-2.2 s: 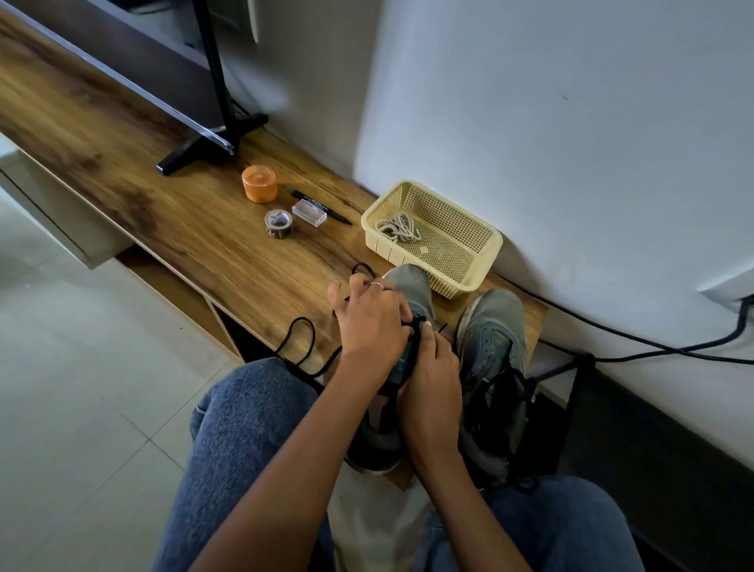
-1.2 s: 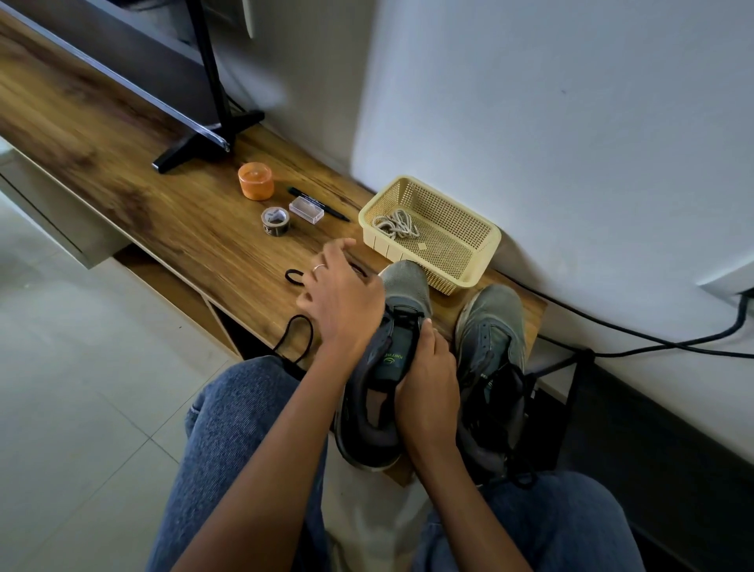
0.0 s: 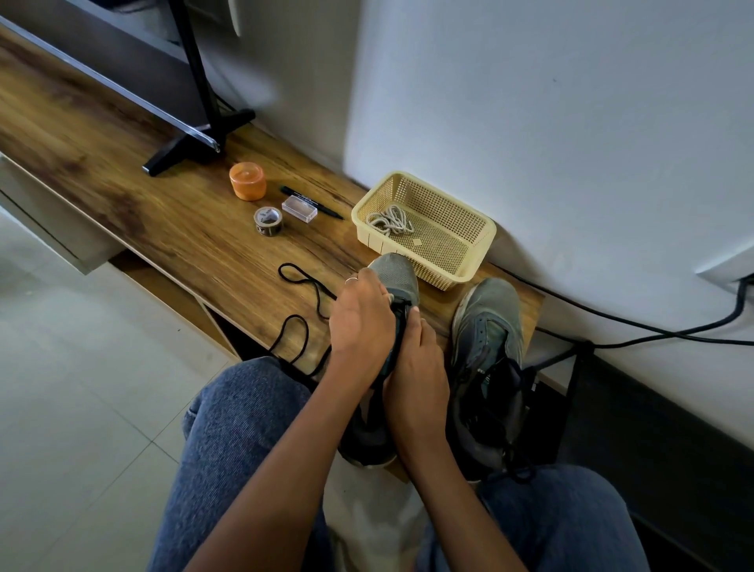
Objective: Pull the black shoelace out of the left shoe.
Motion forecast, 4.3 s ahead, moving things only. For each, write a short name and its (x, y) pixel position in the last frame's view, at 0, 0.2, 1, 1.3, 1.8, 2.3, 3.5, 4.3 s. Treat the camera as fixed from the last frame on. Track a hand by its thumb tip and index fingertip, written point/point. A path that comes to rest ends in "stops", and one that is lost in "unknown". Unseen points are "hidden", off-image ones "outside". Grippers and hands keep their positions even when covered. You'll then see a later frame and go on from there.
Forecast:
black shoelace: (316, 288) (301, 280) (317, 286) (400, 310) (320, 286) (420, 309) (402, 312) (406, 311)
left hand: (382, 284)/(380, 286) (353, 258)/(352, 265) (386, 352)/(360, 296) (386, 354)/(358, 299) (376, 352)/(356, 296) (380, 353)/(353, 300) (377, 351)/(352, 298) (372, 350)/(352, 298)
right hand: (389, 353)/(418, 301) (405, 367)/(427, 310) (405, 316)/(404, 321) (449, 305)/(442, 303) (397, 315)/(397, 316) (479, 295)/(477, 290) (445, 304)/(440, 276) (459, 287)/(459, 281)

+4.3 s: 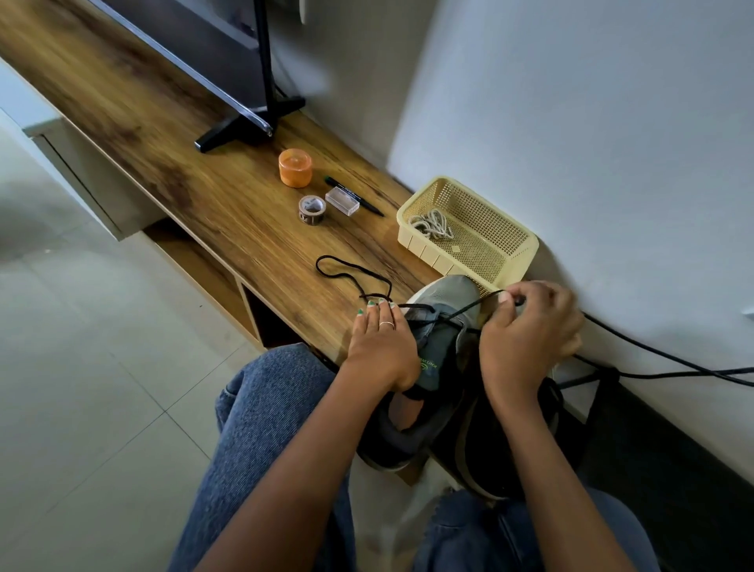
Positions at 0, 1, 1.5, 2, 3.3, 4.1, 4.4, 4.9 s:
black shoelace: (448, 316) (453, 313) (429, 311) (433, 307) (469, 299) (474, 326) (477, 329) (479, 323)
grey sneaker with green logo: (424, 368) (426, 368) (424, 370) (423, 368) (429, 369) (435, 372) stops
left hand: (407, 350)/(391, 296) (407, 351)/(389, 298) (404, 351)/(393, 293) (405, 350)/(389, 295) (423, 327)/(414, 286) (451, 325)/(455, 311) (452, 319)/(450, 315) (445, 306)/(448, 309)
right hand: (506, 298)/(507, 292) (506, 293)/(512, 292) (444, 330)/(443, 324) (472, 307)/(467, 303) (493, 319)/(493, 330) (458, 343)/(459, 346) (461, 348)/(451, 360) (452, 344)/(459, 372)

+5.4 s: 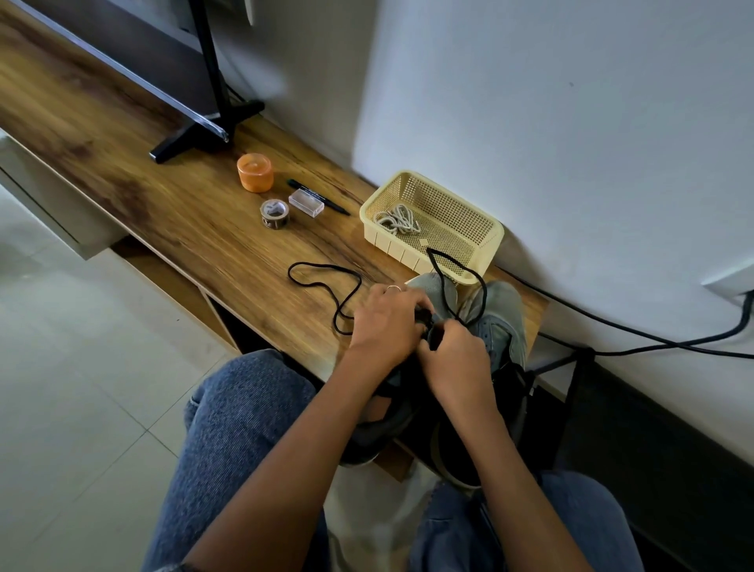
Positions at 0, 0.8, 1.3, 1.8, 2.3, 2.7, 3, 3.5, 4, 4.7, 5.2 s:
black shoelace: (438, 307) (428, 294) (424, 291) (405, 315) (412, 320) (394, 280) (413, 307) (357, 289) (383, 275) (354, 282) (362, 238)
grey sneaker with green logo: (404, 368) (393, 369) (393, 369) (392, 371) (393, 371) (389, 372) (390, 372) (394, 372) (388, 372) stops
left hand: (424, 321)/(433, 309) (409, 287)/(411, 280) (405, 308)/(405, 305) (384, 270)/(390, 250) (407, 310)/(403, 308) (359, 243)/(363, 244) (420, 321)/(420, 307) (417, 309)/(412, 311) (357, 240)/(353, 236) (408, 313)/(405, 316) (343, 225)/(346, 226)
right hand: (420, 334)/(432, 336) (430, 347)/(424, 335) (426, 344)/(423, 334) (431, 353)/(425, 336) (424, 344)/(422, 335) (432, 353)/(425, 340) (425, 349)/(424, 336) (424, 347)/(422, 337) (429, 355)/(423, 341) (422, 348)/(422, 337) (430, 354)/(428, 342)

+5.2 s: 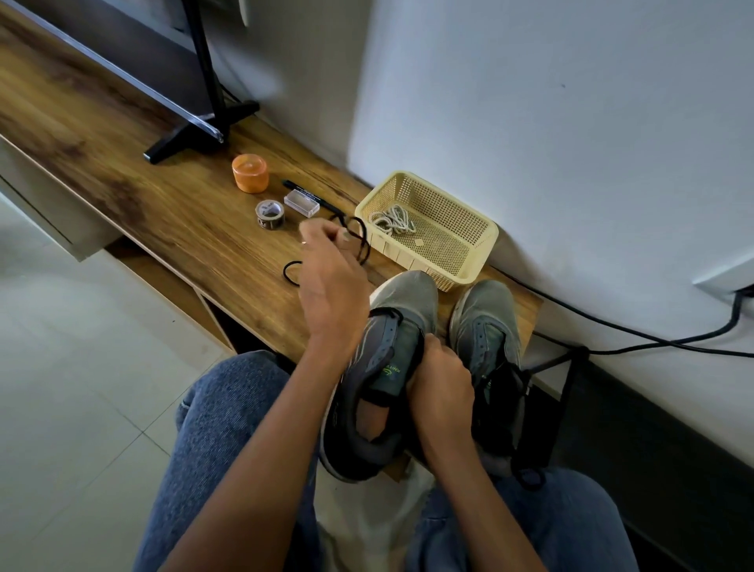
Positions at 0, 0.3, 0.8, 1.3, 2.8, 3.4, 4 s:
black shoelace: (356, 238) (358, 265) (349, 273) (364, 273) (381, 287) stops
grey sneaker with green logo: (382, 373) (382, 373) (392, 374) (398, 370) stops
left hand: (337, 225)/(340, 226) (408, 310)/(391, 275) (377, 350)/(353, 300) (378, 357)/(359, 303) (368, 344)/(355, 296) (376, 343)/(358, 298) (368, 342)/(355, 296)
right hand: (424, 353)/(422, 342) (416, 351)/(418, 339) (397, 308)/(398, 308) (429, 292)/(425, 298) (409, 324)/(417, 333) (414, 303)/(417, 303) (391, 343)/(395, 350)

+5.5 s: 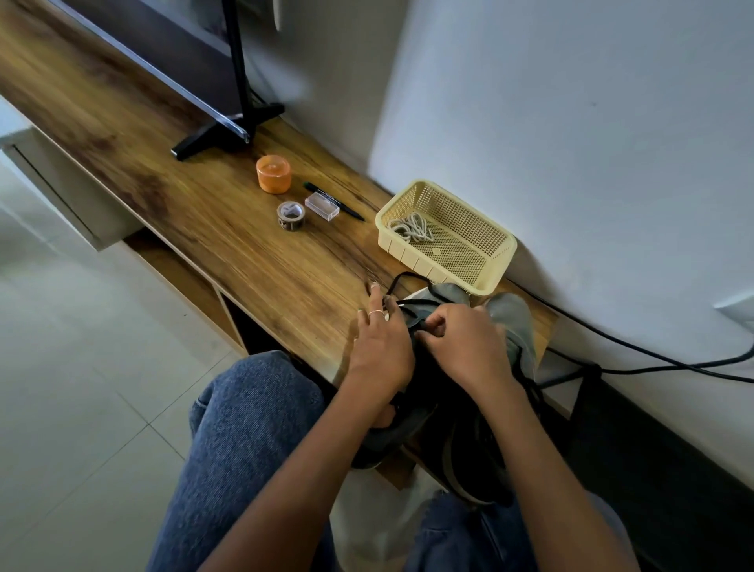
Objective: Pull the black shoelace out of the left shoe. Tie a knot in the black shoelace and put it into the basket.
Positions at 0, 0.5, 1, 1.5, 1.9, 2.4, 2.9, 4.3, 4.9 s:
black shoelace: (418, 297) (415, 301) (446, 311) (453, 294) (435, 289) (449, 282) (497, 214) (402, 370) (409, 374)
grey sneaker with green logo: (416, 377) (414, 376) (417, 373) (422, 375) (413, 376) (416, 372) (423, 396) stops
left hand: (394, 346)/(388, 292) (391, 343)/(385, 295) (389, 344)/(383, 292) (426, 336)/(418, 286) (424, 327)/(409, 301) (462, 329)/(418, 266) (485, 307)/(492, 329) (397, 419)/(402, 368) (407, 392)/(397, 358)
right hand: (417, 322)/(424, 319) (425, 328)/(425, 337) (456, 353)/(461, 358) (474, 298)/(472, 298) (443, 308)/(449, 294) (455, 292)/(454, 286) (529, 194)/(540, 166) (410, 401)/(408, 394) (441, 373)/(433, 399)

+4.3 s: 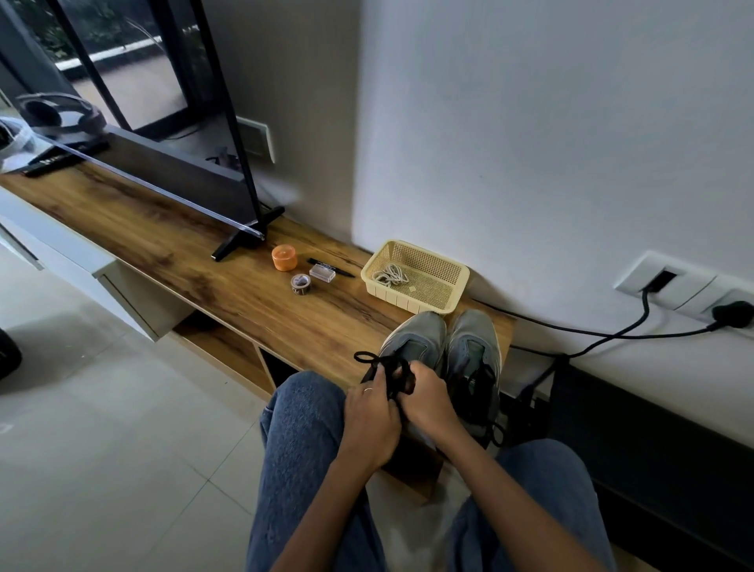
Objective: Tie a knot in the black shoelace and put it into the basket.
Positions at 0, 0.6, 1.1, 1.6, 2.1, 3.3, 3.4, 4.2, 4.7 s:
black shoelace: (389, 368) (393, 369) (404, 366) (426, 359) (436, 344) (417, 363) (428, 363) (428, 355) (445, 354)
left hand: (389, 399)/(390, 369) (393, 380)/(385, 362) (434, 367)/(424, 354) (423, 342)/(436, 351) (442, 335)/(452, 355) (420, 314)/(447, 325) (427, 327)/(447, 347) (429, 311)/(459, 325) (453, 324)/(459, 375)
right hand: (397, 388)/(395, 383) (413, 364)/(411, 382) (418, 347)/(409, 363) (436, 332)/(424, 352) (461, 331)/(452, 351) (417, 374)/(418, 403) (422, 367)/(421, 388) (420, 380)/(422, 411) (455, 315)/(453, 340)

